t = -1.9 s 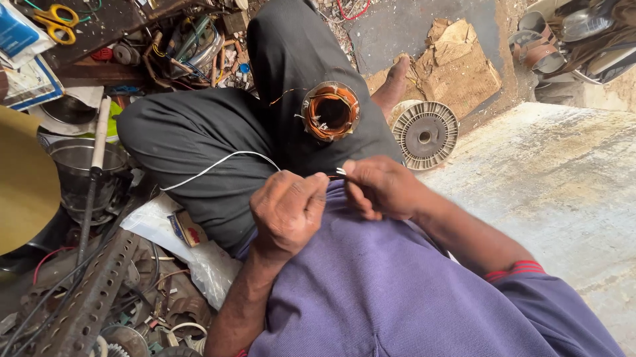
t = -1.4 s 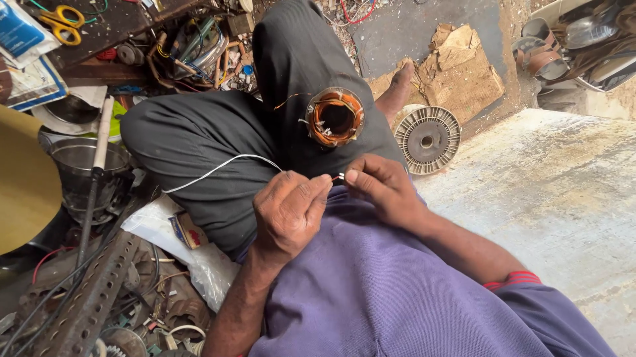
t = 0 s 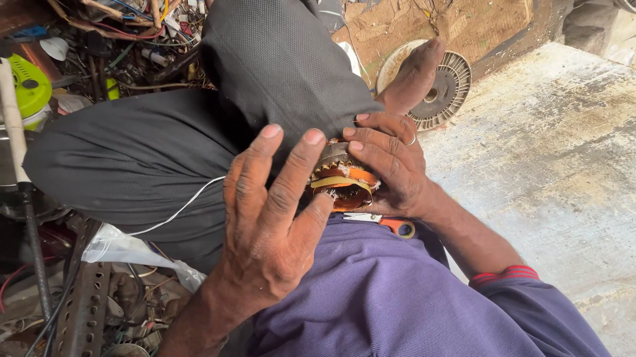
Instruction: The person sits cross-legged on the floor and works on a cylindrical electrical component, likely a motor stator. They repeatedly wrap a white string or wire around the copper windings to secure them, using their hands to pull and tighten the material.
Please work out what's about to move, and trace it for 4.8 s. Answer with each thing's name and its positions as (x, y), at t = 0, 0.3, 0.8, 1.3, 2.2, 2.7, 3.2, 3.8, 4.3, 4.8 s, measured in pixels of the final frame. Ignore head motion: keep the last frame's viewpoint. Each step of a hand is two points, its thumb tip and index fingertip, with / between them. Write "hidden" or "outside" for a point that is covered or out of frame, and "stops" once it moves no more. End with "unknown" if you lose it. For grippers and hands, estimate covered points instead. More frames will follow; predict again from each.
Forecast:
copper-wound motor stator: (343, 178) (343, 179) (342, 178) (336, 199) (330, 209) (317, 202) stops
white binding string: (189, 203) (189, 203) (189, 203) (189, 203) (189, 203) (299, 172) (282, 188) (287, 177) (300, 155) (368, 162)
thin copper wire needle: hidden hidden hidden hidden (345, 214) hidden hidden hidden hidden (504, 194)
left hand: (328, 197)/(317, 197) (332, 195)/(319, 196) (333, 189)/(316, 190) (328, 202)/(316, 205) (308, 222)/(298, 225) (291, 271)/(291, 259) (258, 249)/(254, 237) (282, 223)/(284, 214) (290, 238)/(288, 223) (292, 233)/(300, 221)
right hand: (334, 202)/(354, 146) (333, 202)/(352, 145) (330, 201)/(348, 136) (335, 207)/(363, 202) (349, 214)/(360, 221) (375, 215)/(377, 210) (519, 304)/(515, 285) outside (347, 235)/(349, 222) (542, 213)/(555, 205)

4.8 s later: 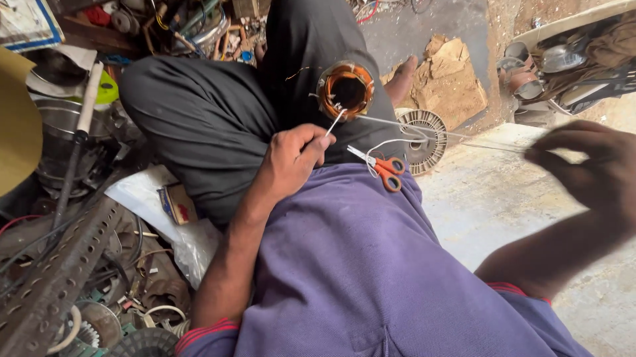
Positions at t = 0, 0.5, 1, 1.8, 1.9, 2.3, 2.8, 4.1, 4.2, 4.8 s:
white binding string: (383, 121) (330, 122) (320, 117) (316, 123) (326, 123) (342, 110) (341, 106) (339, 101) (346, 105) (351, 110)
left hand: (325, 137)/(330, 139) (318, 121)/(335, 127) (322, 131)/(323, 131) (345, 124)/(340, 119) (347, 123)/(343, 117) (349, 112)/(343, 113) (351, 114)/(346, 112) (346, 110)/(346, 101) (345, 107)/(348, 95) (351, 110)/(348, 107)
right hand: (525, 156)/(533, 147) (401, 130)/(417, 97) (382, 122)/(390, 118) (360, 147)/(358, 136) (364, 155)/(359, 138) (361, 125)/(358, 107) (354, 126)/(355, 108) (365, 117)/(361, 104) stops

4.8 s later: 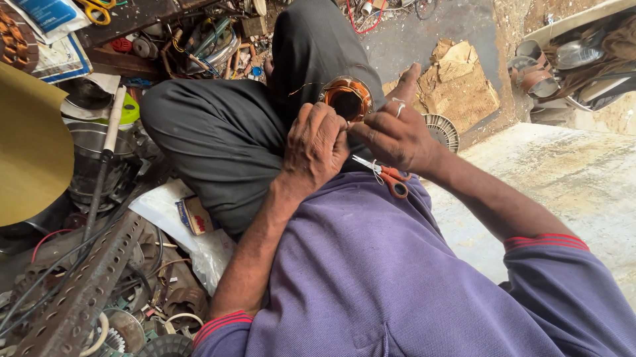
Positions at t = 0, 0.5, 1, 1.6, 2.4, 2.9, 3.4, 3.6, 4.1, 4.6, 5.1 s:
white binding string: (349, 125) (341, 131) (347, 127) (383, 164) (378, 162) (362, 128) (360, 122) (361, 122) (359, 125) (356, 127) hidden
left hand: (344, 127)/(340, 125) (345, 142)/(333, 133) (344, 141)/(342, 132) (361, 141)/(367, 132) (360, 139)/(360, 131) (359, 130)/(359, 122) (355, 120)/(360, 101) (354, 120)/(357, 102) (355, 123)/(351, 110) (351, 124)/(347, 98) (354, 126)/(355, 116)
right hand: (357, 136)/(353, 126) (357, 122)/(358, 115) (358, 123)/(359, 116) (362, 118)/(363, 112) (367, 129)/(361, 133) (360, 136)/(360, 127) (361, 130)/(366, 125) (361, 128)/(370, 123) (360, 132)/(364, 126) (365, 131)/(362, 129) (362, 135)/(361, 132)

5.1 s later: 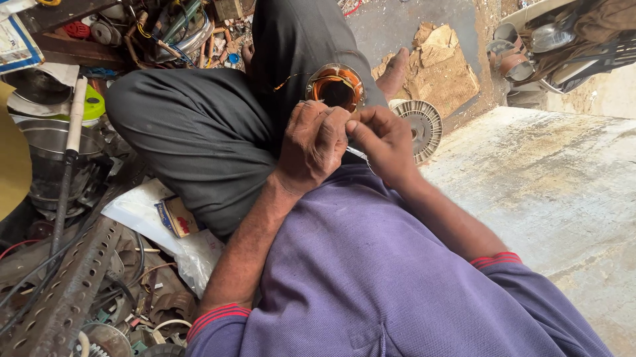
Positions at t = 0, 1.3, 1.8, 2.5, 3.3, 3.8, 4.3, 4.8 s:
white binding string: hidden (291, 148) (264, 142) (253, 124) (240, 128) (241, 127) (238, 132) (240, 133)
thin copper wire needle: hidden hidden hidden hidden (340, 128) (341, 139) (341, 150) hidden
left hand: (343, 119)/(344, 108) (278, 188)/(250, 147) (280, 185)/(261, 153) (277, 141)/(270, 132) (327, 137)/(320, 130) (337, 142)/(334, 132) (338, 144)/(329, 146) (329, 147)/(326, 148)
right hand: (350, 128)/(349, 124) (403, 192)/(404, 189) (370, 178)/(374, 176) (364, 136)/(366, 132) (352, 147)/(363, 123) (345, 148)/(347, 140) (354, 145)/(339, 148) (347, 152)/(344, 150)

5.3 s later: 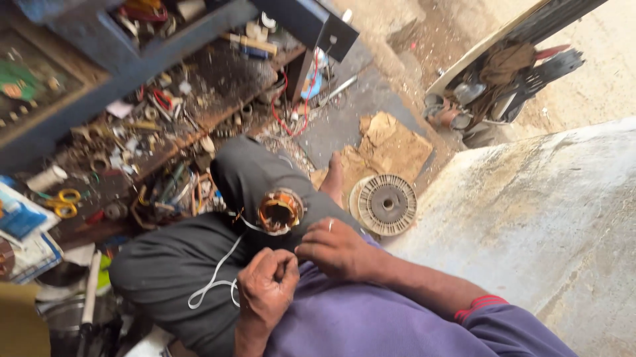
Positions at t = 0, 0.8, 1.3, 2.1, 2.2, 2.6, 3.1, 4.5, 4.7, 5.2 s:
copper-wound motor stator: (280, 212) (280, 212) (280, 212) (287, 203) (291, 202) (297, 199) (296, 197) (297, 202) stops
white binding string: (221, 264) (218, 270) (218, 271) (237, 269) stops
thin copper wire needle: hidden (296, 242) (297, 246) (280, 224) (286, 223) (295, 214) hidden hidden hidden hidden
left hand: (292, 258)/(287, 261) (285, 255)/(280, 240) (283, 253)/(276, 250) (270, 238)/(266, 234) (276, 236)/(273, 232) (287, 221)/(286, 230) (333, 239)/(322, 238) (289, 223)/(286, 228) stops
right hand: (310, 258)/(299, 249) (311, 242)/(314, 238) (317, 238)/(318, 238) (314, 238)/(302, 185) (318, 237)/(307, 185) stops

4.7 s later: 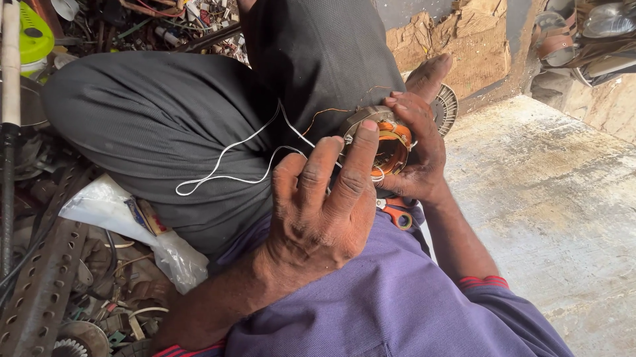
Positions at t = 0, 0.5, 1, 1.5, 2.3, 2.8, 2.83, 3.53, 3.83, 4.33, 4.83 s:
copper-wound motor stator: (379, 144) (380, 143) (382, 144) (396, 138) (395, 140) (389, 147) (384, 145) (391, 151) (379, 154) (379, 154) (365, 156)
white binding string: (231, 146) (231, 146) (231, 146) (231, 146) (231, 146) (231, 146) (231, 146) (340, 156) (333, 155) (327, 149) (370, 121)
left hand: (350, 172)/(344, 174) (352, 167)/(344, 172) (356, 165)/(347, 173) (374, 184)/(381, 164) (392, 173)/(387, 162) (391, 169)/(380, 163) (388, 168)/(379, 161) (385, 198)/(361, 199) (349, 224)/(329, 224) (356, 241)/(329, 237) (361, 245)/(350, 228)
right hand: (365, 182)/(393, 109) (364, 181)/(394, 108) (367, 180)/(399, 107) (384, 166)/(417, 98) (383, 183)/(414, 104) (369, 176)/(406, 111) (367, 176)/(403, 108) (461, 146)/(456, 144) (567, 146)/(558, 155) (534, 143)/(564, 127) (552, 137)/(555, 134)

